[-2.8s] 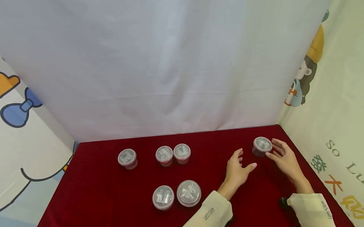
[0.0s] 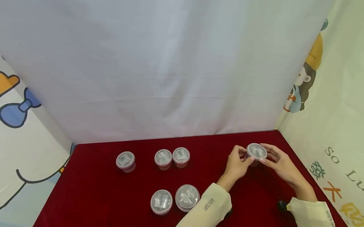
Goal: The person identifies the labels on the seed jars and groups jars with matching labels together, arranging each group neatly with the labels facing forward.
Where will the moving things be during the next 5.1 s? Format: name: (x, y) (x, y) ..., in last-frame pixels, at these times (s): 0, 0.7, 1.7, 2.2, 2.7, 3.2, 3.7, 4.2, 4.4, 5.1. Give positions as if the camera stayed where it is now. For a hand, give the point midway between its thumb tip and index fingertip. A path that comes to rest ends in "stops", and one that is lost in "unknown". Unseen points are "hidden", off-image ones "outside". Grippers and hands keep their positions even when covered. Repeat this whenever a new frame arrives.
clear-lidded seed jar with purple label: (256, 154) (249, 158) (229, 156) (219, 156) (214, 160) (209, 160) (206, 163) (201, 164) (200, 165) (197, 165)
left hand: (244, 152) (240, 152) (221, 151) (212, 150) (206, 151) (202, 151) (199, 153) (195, 153) (192, 153) (189, 154)
right hand: (253, 149) (247, 151) (228, 149) (219, 149) (213, 151) (209, 151) (206, 153) (201, 153) (200, 153) (196, 154)

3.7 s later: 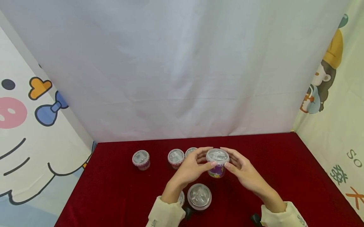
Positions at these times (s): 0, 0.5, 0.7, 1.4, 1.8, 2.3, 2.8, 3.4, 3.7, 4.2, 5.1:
clear-lidded seed jar with purple label: (217, 163) (213, 163) (212, 164) (209, 164) (206, 164) (205, 164) (204, 164) (204, 164) (203, 165) (202, 167) (197, 169)
left hand: (211, 153) (206, 153) (204, 153) (201, 154) (199, 153) (198, 154) (196, 154) (195, 153) (195, 155) (194, 156) (190, 158)
right hand: (217, 152) (212, 153) (212, 153) (208, 153) (207, 154) (205, 153) (204, 153) (204, 153) (203, 154) (202, 155) (197, 158)

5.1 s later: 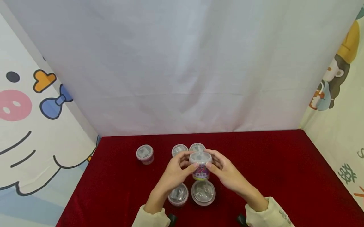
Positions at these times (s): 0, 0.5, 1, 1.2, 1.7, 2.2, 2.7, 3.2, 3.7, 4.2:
clear-lidded seed jar with purple label: (201, 165) (190, 164) (167, 161) (157, 160) (138, 160) (130, 156) (125, 153) (124, 152) (124, 152) (126, 155)
left hand: (195, 155) (183, 153) (161, 151) (151, 151) (134, 151) (126, 149) (121, 147) (121, 148) (122, 149) (124, 151)
right hand: (201, 154) (190, 152) (168, 149) (159, 149) (140, 150) (131, 148) (126, 146) (126, 146) (127, 147) (129, 151)

